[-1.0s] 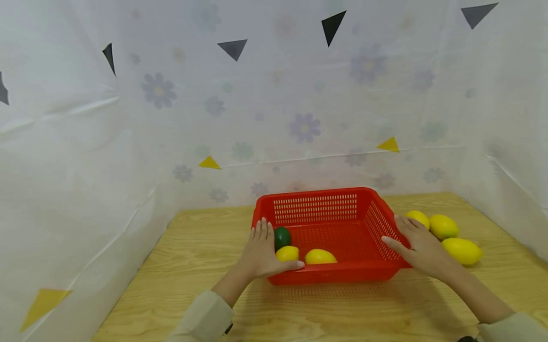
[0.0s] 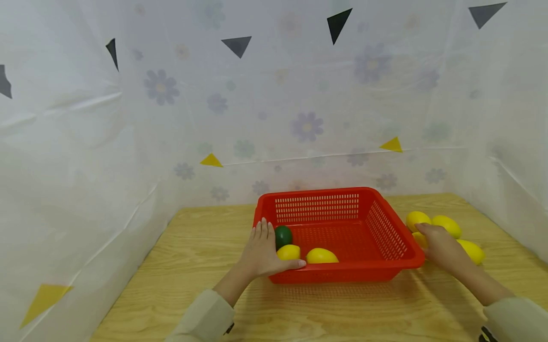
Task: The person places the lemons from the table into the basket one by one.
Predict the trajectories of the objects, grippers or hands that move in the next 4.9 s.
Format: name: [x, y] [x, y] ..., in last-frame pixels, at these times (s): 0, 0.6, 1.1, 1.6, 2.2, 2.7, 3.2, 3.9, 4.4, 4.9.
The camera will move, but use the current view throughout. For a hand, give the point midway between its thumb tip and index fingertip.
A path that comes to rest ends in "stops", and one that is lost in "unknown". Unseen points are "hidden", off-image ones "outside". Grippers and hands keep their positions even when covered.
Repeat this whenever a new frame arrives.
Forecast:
yellow lemon: [421, 241] hidden hidden hidden hidden hidden [420, 233] [421, 222] [417, 210] [408, 205]
right hand: [415, 238] [410, 240] [411, 239] [414, 241] [413, 241] [414, 237] [418, 233] [420, 221] [414, 209] [405, 203]

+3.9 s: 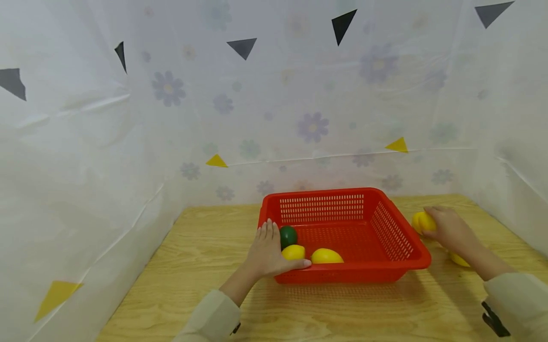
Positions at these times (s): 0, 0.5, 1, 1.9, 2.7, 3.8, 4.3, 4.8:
yellow lemon: [427, 222] [423, 210] [414, 205] [397, 203] [378, 205] [364, 218] [360, 230] [356, 240]
right hand: [426, 221] [420, 209] [411, 203] [394, 202] [375, 204] [362, 217] [356, 228] [351, 241]

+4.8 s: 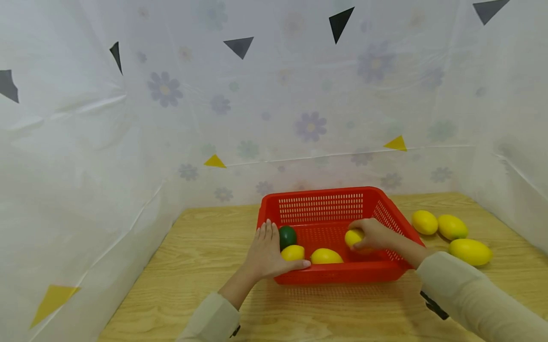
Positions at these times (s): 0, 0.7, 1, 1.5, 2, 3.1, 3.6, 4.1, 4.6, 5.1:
yellow lemon: [355, 239] [353, 247] [353, 248] [359, 256] stops
right hand: [351, 241] [349, 249] [349, 250] [348, 243] [348, 229] [363, 219] [371, 215] [383, 210] [394, 210] [406, 211]

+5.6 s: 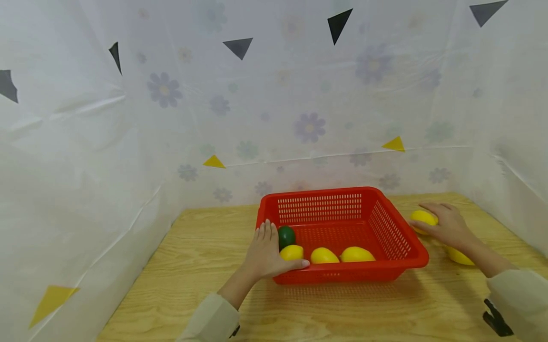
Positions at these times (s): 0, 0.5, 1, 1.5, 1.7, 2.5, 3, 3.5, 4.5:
right hand: [417, 213] [425, 216] [431, 221] [441, 228] [445, 233] [456, 242] [461, 246] stops

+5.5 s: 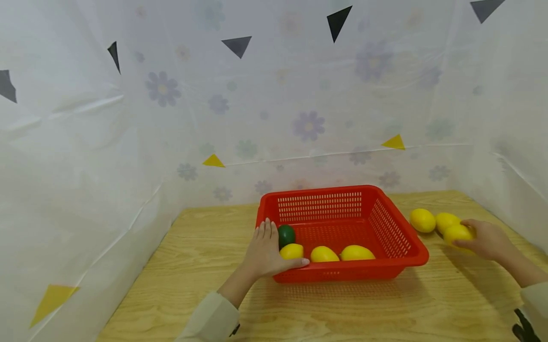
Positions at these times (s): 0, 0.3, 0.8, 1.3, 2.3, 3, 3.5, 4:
large yellow lemon: [460, 237] [458, 234] [454, 230] [448, 225] [431, 220] [425, 215] [422, 210] [416, 205]
right hand: [463, 233] [460, 231] [458, 227] [448, 223] [431, 217] [425, 212] [421, 207] [414, 203]

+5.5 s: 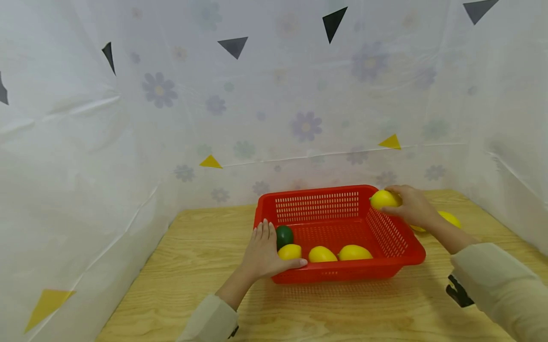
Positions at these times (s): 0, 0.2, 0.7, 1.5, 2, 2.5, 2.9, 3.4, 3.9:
large yellow lemon: [384, 201] [380, 205] [371, 213] [368, 224] [365, 231] [365, 238] stops
right hand: [383, 200] [378, 204] [370, 212] [367, 223] [363, 231] [363, 233] [365, 221] [384, 206] [403, 205]

